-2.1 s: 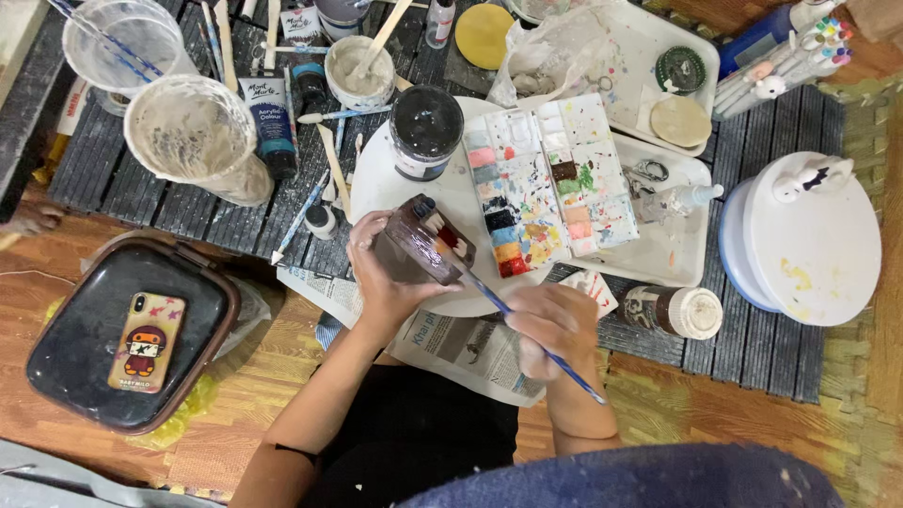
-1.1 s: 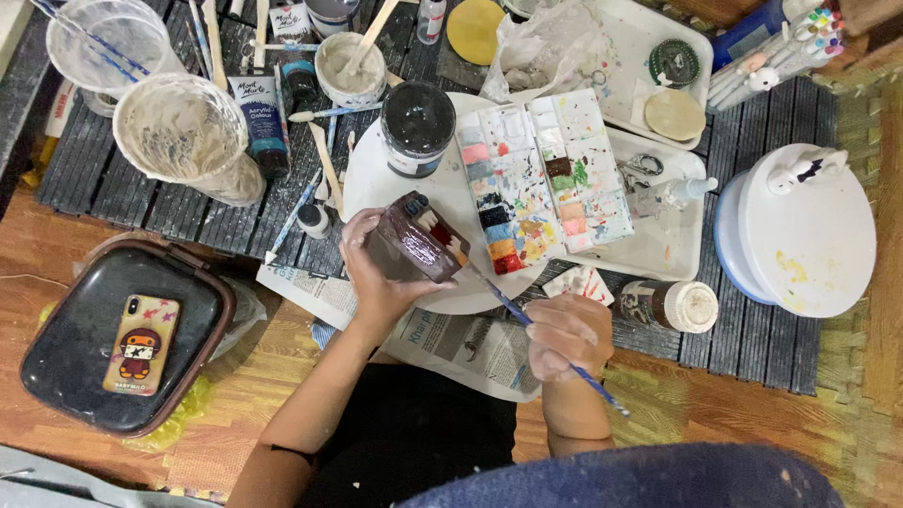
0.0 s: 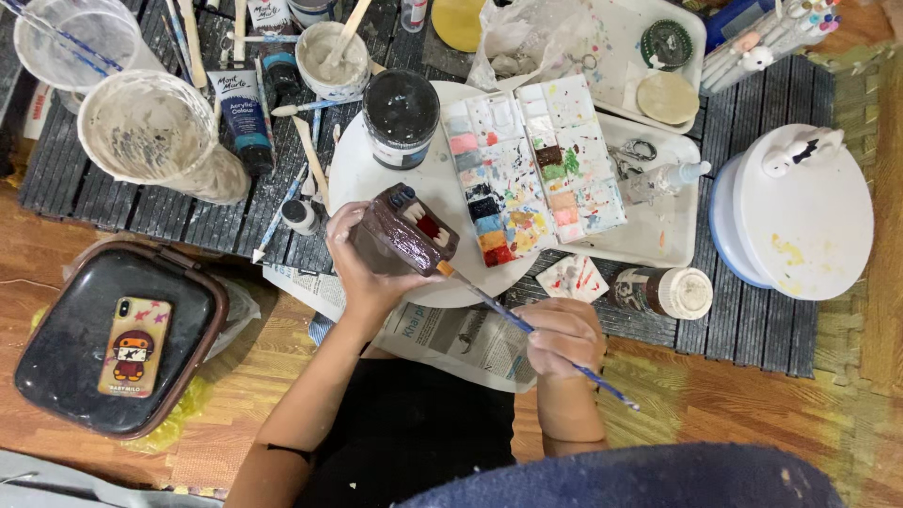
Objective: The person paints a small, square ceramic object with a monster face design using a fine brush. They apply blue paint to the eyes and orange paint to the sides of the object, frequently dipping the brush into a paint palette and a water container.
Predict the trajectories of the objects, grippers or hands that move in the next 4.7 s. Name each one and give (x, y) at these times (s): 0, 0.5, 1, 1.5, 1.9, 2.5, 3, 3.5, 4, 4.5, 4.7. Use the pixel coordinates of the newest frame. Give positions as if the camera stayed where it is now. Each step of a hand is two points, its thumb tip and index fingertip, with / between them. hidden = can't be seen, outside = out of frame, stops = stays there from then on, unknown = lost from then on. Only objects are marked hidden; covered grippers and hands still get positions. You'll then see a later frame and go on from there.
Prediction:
blue-handled paintbrush with orange bristles: (538, 336) (541, 297) (495, 341) (494, 344) (517, 346) (500, 319) (480, 331) (529, 301) (548, 303) (521, 304) (504, 280)
left hand: (445, 272)/(361, 214) (444, 277)/(352, 217) (444, 278)/(345, 218) (444, 279)/(341, 218) (439, 281)/(340, 216) (441, 272)/(344, 213) (439, 266)/(345, 212) (441, 271)/(368, 202) (442, 267)/(362, 203) stops
right hand: (536, 330)/(542, 331) (563, 308)/(552, 296) (471, 321)/(474, 319) (462, 329)/(468, 323) (501, 338)/(497, 326) (490, 322)/(491, 310) (460, 329)/(461, 313) (534, 298)/(510, 277) (557, 312)/(534, 286) (517, 305)/(501, 281) (519, 298)/(504, 279)

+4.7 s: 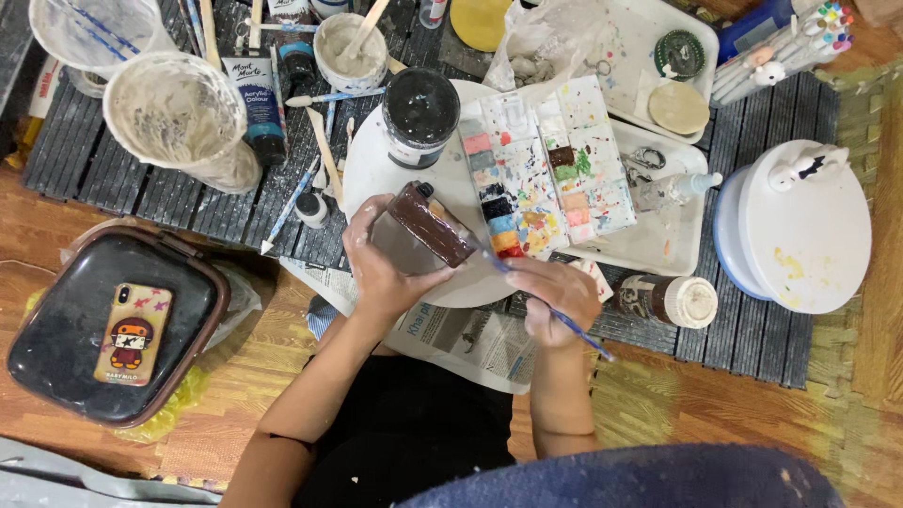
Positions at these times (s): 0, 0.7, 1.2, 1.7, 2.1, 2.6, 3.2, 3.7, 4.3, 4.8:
brown square ceramic monster pot: (425, 230) (423, 230) (420, 232) (409, 230) (415, 223) (417, 215) (415, 214) (415, 213) stops
blue-handled paintbrush with orange bristles: (522, 282) (601, 295) (621, 175) (609, 135) (620, 135) (606, 287) (553, 277) (552, 274) (567, 271) (548, 271)
left hand: (455, 265)/(377, 205) (453, 265)/(376, 208) (453, 270)/(365, 220) (416, 277)/(343, 210) (412, 270)/(361, 204) (432, 255)/(363, 206) (431, 255)/(360, 206) (433, 254)/(366, 212) (424, 251)/(361, 209) (423, 252)/(360, 210)
right hand: (539, 301)/(521, 281) (636, 306)/(623, 295) (625, 184)/(634, 185) (617, 132)/(617, 136) (627, 133)/(625, 135) (628, 280)/(628, 273) (578, 281)/(575, 276) (580, 278)/(578, 272) (595, 274)/(589, 267) (571, 273)/(569, 266)

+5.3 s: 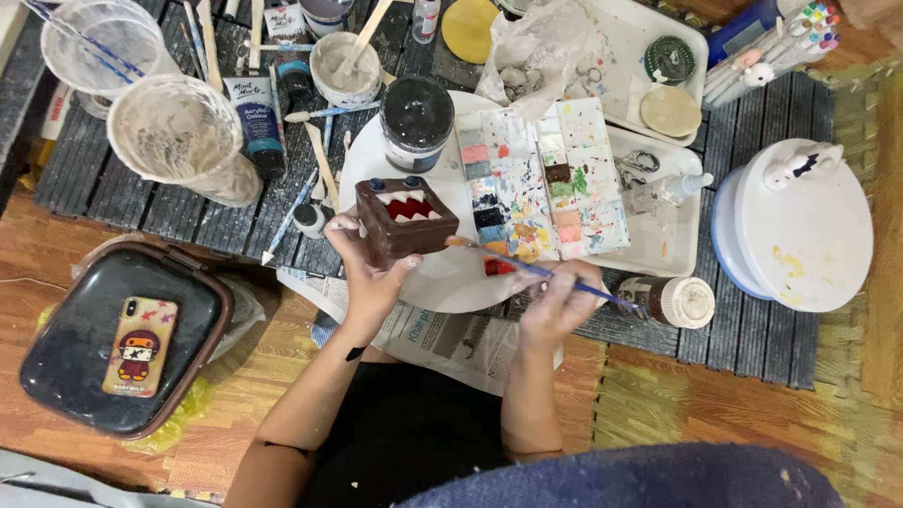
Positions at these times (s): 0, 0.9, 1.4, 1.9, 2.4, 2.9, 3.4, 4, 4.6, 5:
brown square ceramic monster pot: (405, 219) (395, 214) (375, 218) (370, 217) (389, 224) (412, 231) (422, 227) (426, 231) stops
blue-handled paintbrush with orange bristles: (542, 272) (549, 264) (516, 250) (596, 255) (622, 117) (636, 151) (520, 302) (557, 320) (515, 343) (540, 338)
left hand: (420, 255)/(359, 223) (388, 243)/(356, 211) (332, 242)/(353, 194) (326, 239)/(354, 196) (365, 259)/(367, 211) (401, 259)/(372, 228) (433, 260)/(378, 226) (449, 270)/(390, 237) stops
right hand: (565, 271)/(558, 268) (572, 265)/(564, 260) (543, 250)/(531, 246) (615, 251)/(609, 253) (628, 111)/(627, 113) (655, 147)/(651, 142) (539, 312)/(548, 301) (563, 323)/(575, 313) (506, 336)/(515, 336) (542, 330)/(539, 336)

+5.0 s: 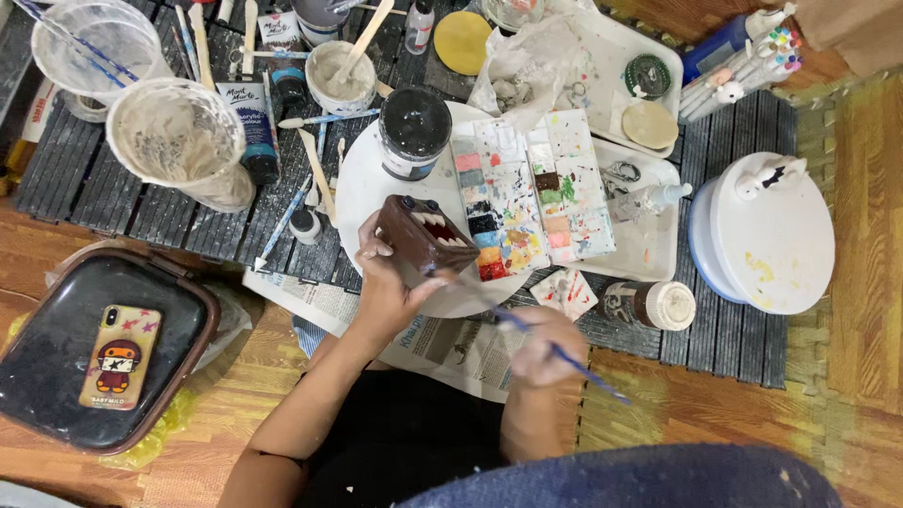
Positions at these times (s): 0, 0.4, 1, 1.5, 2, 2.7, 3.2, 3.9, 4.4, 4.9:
brown square ceramic monster pot: (425, 237) (423, 235) (423, 236) (408, 233) (387, 228) (378, 233) (378, 232) (386, 240) stops
blue-handled paintbrush with orange bristles: (533, 336) (514, 330) (541, 324) (559, 295) (516, 288) (478, 304) (494, 303) (597, 182) (601, 155) (492, 311)
left hand: (449, 276)/(388, 241) (445, 276)/(385, 240) (448, 275)/(387, 236) (406, 264)/(363, 237) (356, 255)/(362, 218) (316, 243)/(379, 210) (313, 238)/(384, 210) (325, 244)/(377, 216) (330, 243)/(379, 221) (340, 242)/(382, 217)
right hand: (536, 329)/(532, 335) (511, 336)/(517, 329) (547, 327)/(551, 323) (566, 301)/(573, 293) (525, 290)/(529, 287) (486, 305)/(490, 298) (494, 306)/(493, 299) (601, 182)/(597, 175) (601, 155)/(604, 149) (501, 317)/(507, 310)

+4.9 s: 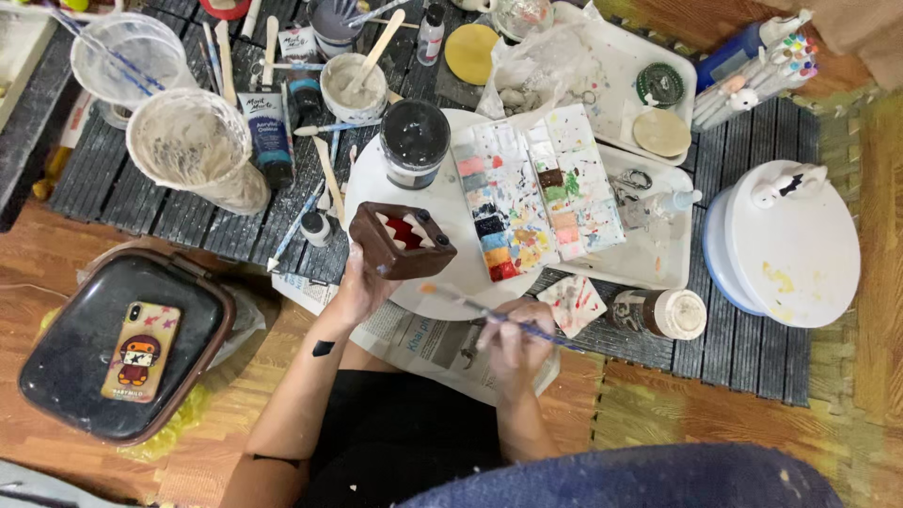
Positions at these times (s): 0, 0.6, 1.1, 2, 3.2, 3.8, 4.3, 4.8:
brown square ceramic monster pot: (401, 241) (394, 239) (390, 237) (382, 231) (397, 245) (401, 237) (409, 235) (412, 235)
blue-handled paintbrush with orange bristles: (499, 316) (496, 321) (469, 326) (515, 307) (523, 306) (498, 331) (515, 330) (501, 333)
left hand: (352, 246)/(393, 222) (339, 240)/(398, 215) (336, 239)/(400, 212) (322, 235)/(390, 205) (351, 262)/(398, 220) (382, 262)/(376, 236) (399, 259)/(378, 232) (409, 261)/(379, 246)
right hand: (508, 321)/(515, 315) (494, 316)/(507, 312) (474, 324)/(488, 323) (505, 305)/(521, 303) (530, 308)/(537, 301) (496, 329)/(509, 323) (510, 327)/(516, 315) (493, 325)/(503, 322)

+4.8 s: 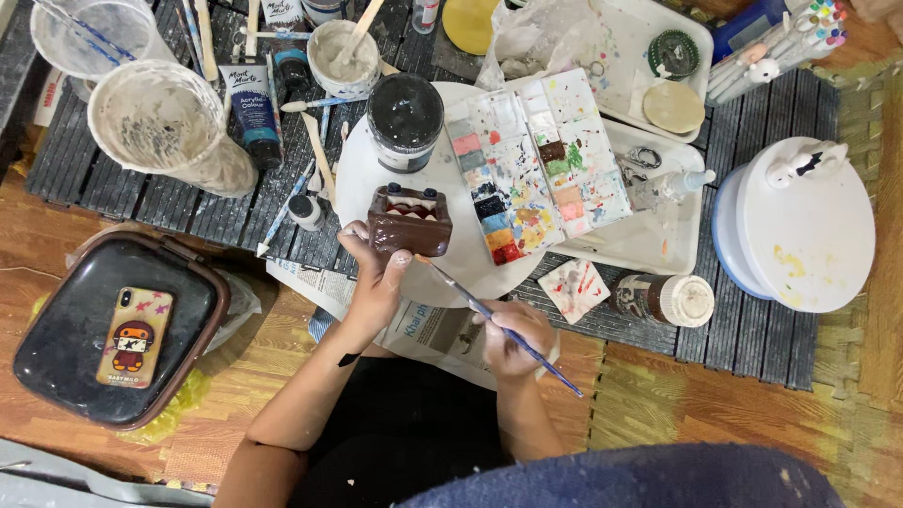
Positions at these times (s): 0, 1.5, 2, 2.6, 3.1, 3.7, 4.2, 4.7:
blue-handled paintbrush with orange bristles: (499, 326) (550, 304) (505, 298) (485, 301) (531, 326) (523, 333) (540, 324) (534, 325)
left hand: (405, 251)/(374, 234) (411, 254)/(377, 233) (417, 255)/(378, 227) (404, 271)/(374, 242) (404, 261)/(375, 244) (394, 264)/(375, 248) (401, 260)/(372, 248) (399, 259)/(369, 247)
right hand: (492, 318)/(502, 315) (544, 298)/(552, 292) (502, 299)/(509, 288) (475, 298)/(483, 291) (508, 315)/(518, 308) (504, 324)/(512, 319) (521, 316)/(525, 311) (512, 312)/(516, 308)

